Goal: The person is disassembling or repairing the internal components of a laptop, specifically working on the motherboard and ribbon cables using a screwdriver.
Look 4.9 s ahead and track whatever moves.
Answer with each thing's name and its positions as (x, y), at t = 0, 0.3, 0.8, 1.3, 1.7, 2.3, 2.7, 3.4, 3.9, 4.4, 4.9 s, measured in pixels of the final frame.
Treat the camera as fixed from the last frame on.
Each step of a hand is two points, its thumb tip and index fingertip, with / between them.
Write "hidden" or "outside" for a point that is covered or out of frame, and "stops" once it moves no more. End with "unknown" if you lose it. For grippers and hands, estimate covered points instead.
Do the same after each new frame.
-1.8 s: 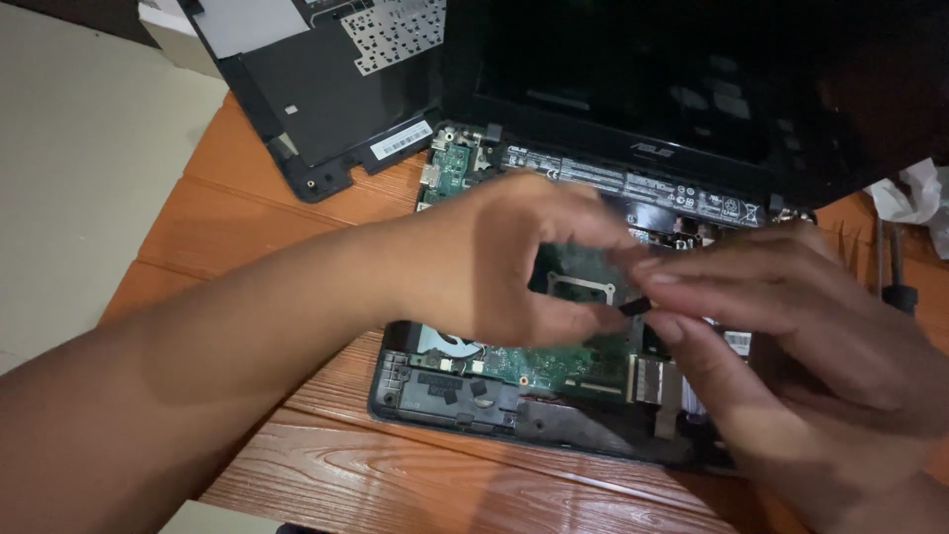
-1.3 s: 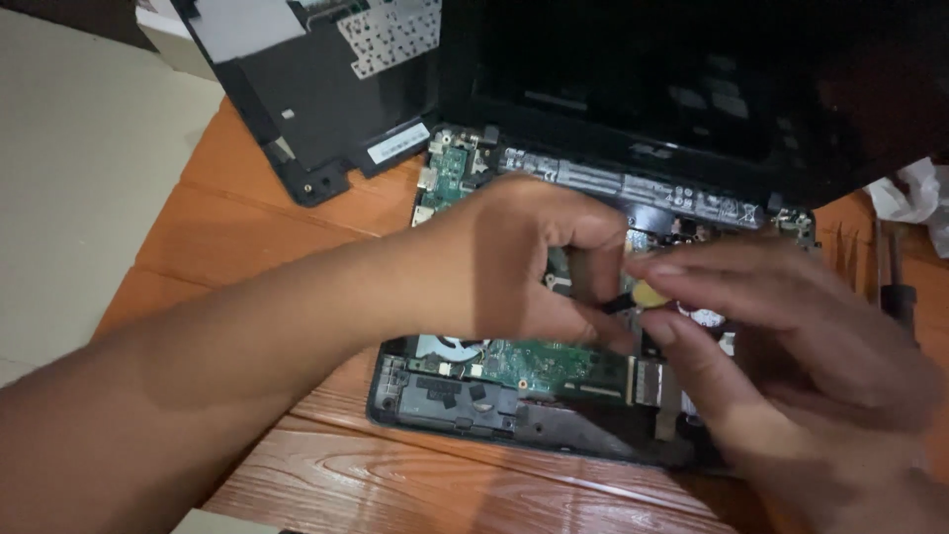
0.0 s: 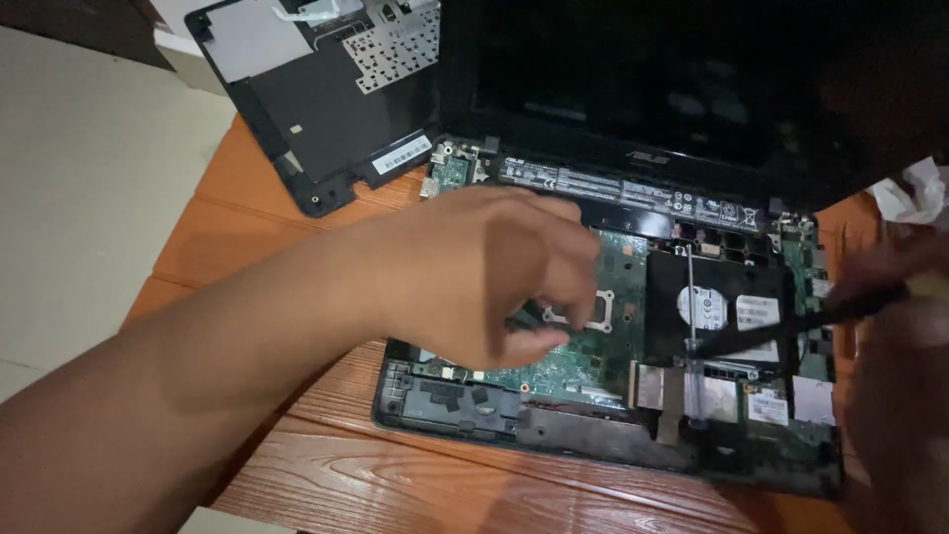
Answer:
black precision screwdriver with yellow cap: (808, 322) (884, 404) (830, 366) (825, 365) (818, 365) (808, 333) (736, 324) (736, 302) stops
left hand: (557, 339)/(573, 328) (554, 345)/(553, 341) (562, 336)/(531, 339) (589, 325)/(564, 312) (591, 316)/(595, 304) (668, 302)/(666, 275) (660, 306)/(693, 251) (620, 174)/(636, 95) (437, 47)/outside (413, 38)/outside (381, 21)/(480, 15)
right hand: (913, 295)/(841, 288) (873, 319)/(842, 321) outside/(933, 308) (935, 343)/(945, 310) (922, 333)/(872, 323) (888, 344)/(886, 319) (808, 415)/(793, 394) (809, 381)/(809, 366) outside (727, 433)/(681, 369) (709, 497)/(717, 445)

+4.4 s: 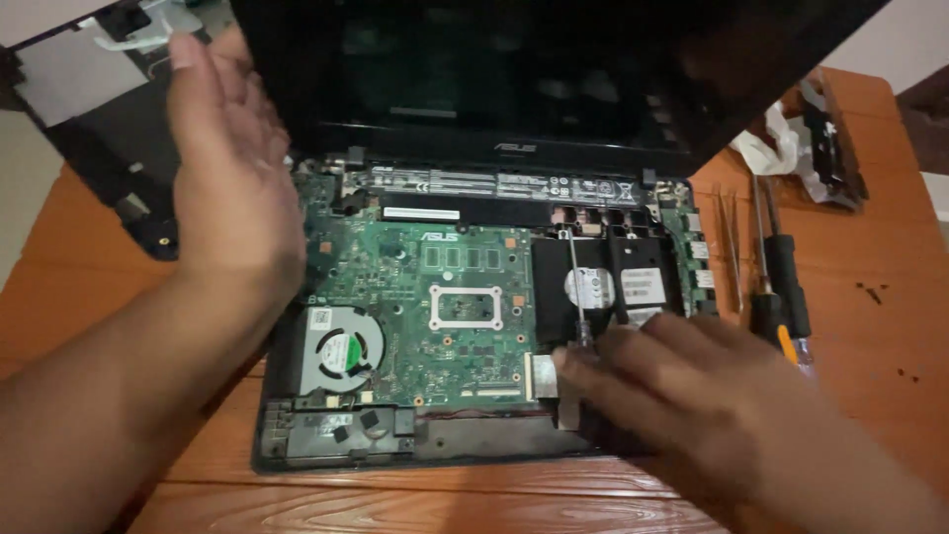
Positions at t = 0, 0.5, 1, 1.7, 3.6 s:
screwdriver with clear purple handle: (583, 325) (593, 353) (642, 369) (648, 379) hidden
left hand: (176, 68)/(258, 9) (141, 52)/(295, 29) (185, 64)/(267, 32) (207, 80)/(244, 114) (228, 68)/(279, 63)
right hand: (626, 413)/(567, 360) (616, 480)/(620, 426) (691, 372)/(687, 364) (690, 396)/(652, 392) unknown

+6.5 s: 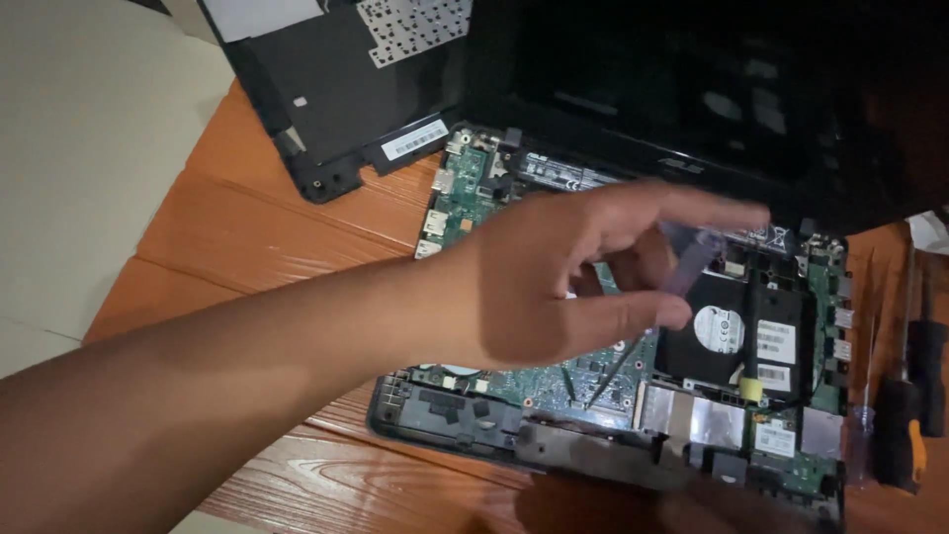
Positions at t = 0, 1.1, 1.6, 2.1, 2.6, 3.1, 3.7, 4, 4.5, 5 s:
black precision screwdriver with yellow cap: (752, 329) (819, 448) (725, 379) (752, 371) (741, 377) (739, 383) (738, 387) (739, 389) stops
screwdriver with clear purple handle: (660, 307) (626, 265) (626, 270) (634, 286) (637, 311) (636, 310) (639, 307) (640, 308) (635, 277) (637, 272)
left hand: (687, 319)/(750, 230) (655, 231)/(687, 144) (652, 236)/(687, 157) (664, 270)/(700, 189) (666, 298)/(710, 224) (664, 298)/(708, 224) (663, 295)/(710, 221) (660, 291)/(710, 220) (661, 246)/(696, 165) (659, 239)/(692, 160)
right hand: (716, 463)/(706, 454) (827, 437)/(790, 427) (720, 378)/(756, 369) (783, 354)/(743, 365) (763, 361)/(732, 368) (753, 366)/(726, 375) (748, 373)/(718, 380) (748, 375)/(716, 379) (743, 383)/(711, 384) (740, 380)/(707, 378)

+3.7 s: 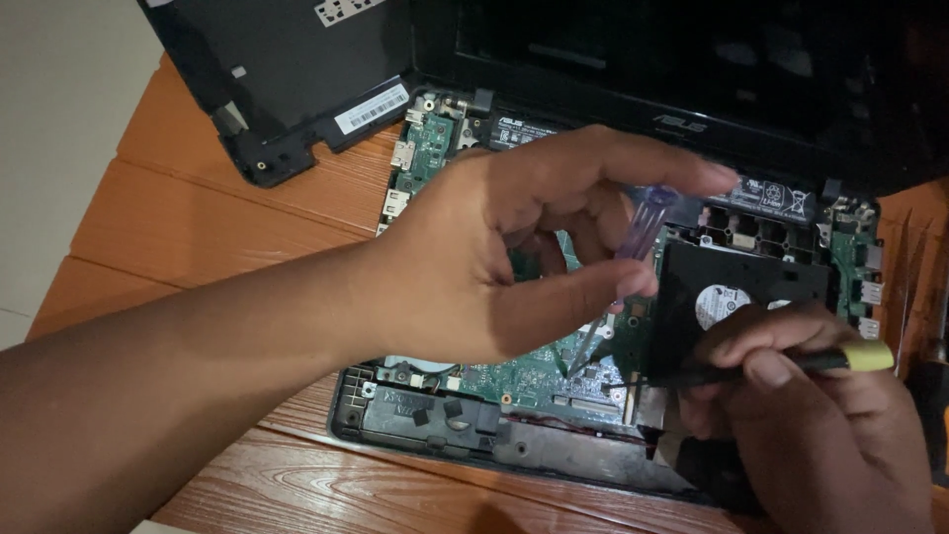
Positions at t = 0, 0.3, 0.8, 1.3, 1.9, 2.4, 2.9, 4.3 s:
screwdriver with clear purple handle: (618, 289) (619, 290) (613, 254) (614, 247) (616, 248) (616, 249) (617, 251) (600, 256)
left hand: (647, 274)/(703, 181) (643, 269)/(704, 179) (641, 214)/(687, 110) (638, 205)/(681, 103) (646, 214)/(681, 104) (649, 219)/(683, 101) (657, 233)/(682, 106) (665, 252)/(619, 160)

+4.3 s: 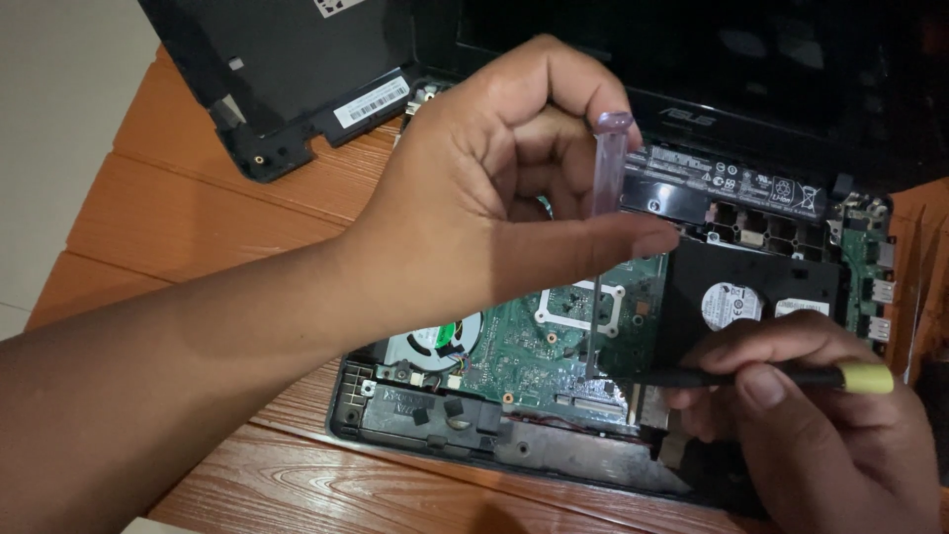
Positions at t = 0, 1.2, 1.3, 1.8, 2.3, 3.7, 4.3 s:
screwdriver with clear purple handle: (601, 255) (614, 278) (613, 280) (617, 282) (610, 253) stops
left hand: (668, 251)/(620, 155) (667, 305)/(644, 199) (666, 304)/(646, 201) (670, 294)/(661, 210) (663, 239)/(672, 155) (669, 247)/(673, 162) (677, 258)/(682, 171)

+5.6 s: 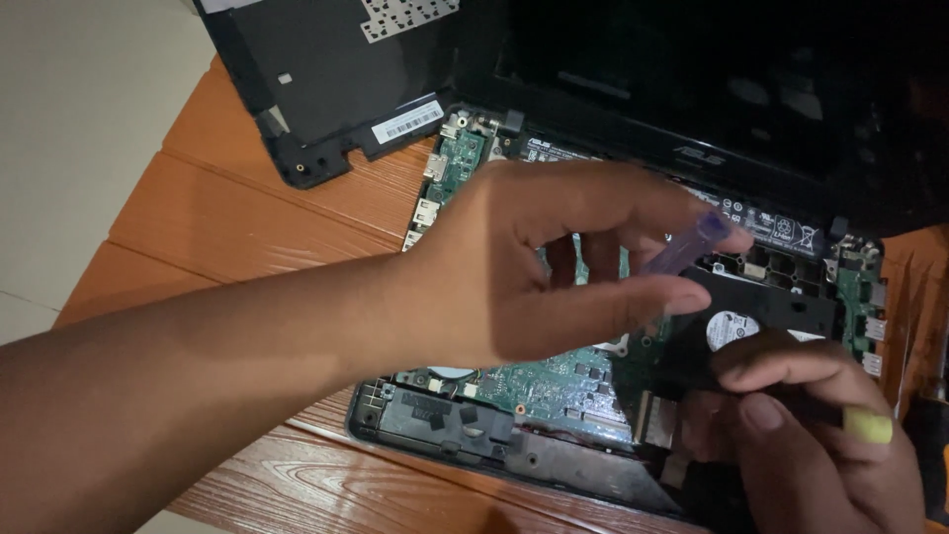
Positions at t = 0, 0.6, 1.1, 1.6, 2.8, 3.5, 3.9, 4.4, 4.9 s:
screwdriver with clear purple handle: (638, 286) (630, 291) (636, 297) (646, 310) (639, 307) (645, 315) (646, 312) (646, 314) (653, 331)
left hand: (689, 300)/(725, 228) (686, 295)/(734, 237) (684, 304)/(731, 243) (696, 335)/(737, 265) (692, 322)/(732, 256) (693, 347)/(739, 261) (695, 341)/(741, 262) (689, 346)/(739, 265) (692, 362)/(743, 288)
right hand: (746, 400)/(729, 384) (757, 405)/(730, 390) (762, 409)/(733, 409) (757, 400)/(722, 386) (749, 397)/(708, 397) (752, 396)/(713, 403) (756, 398)/(724, 402) (758, 398)/(720, 407) (750, 399)/(715, 411)

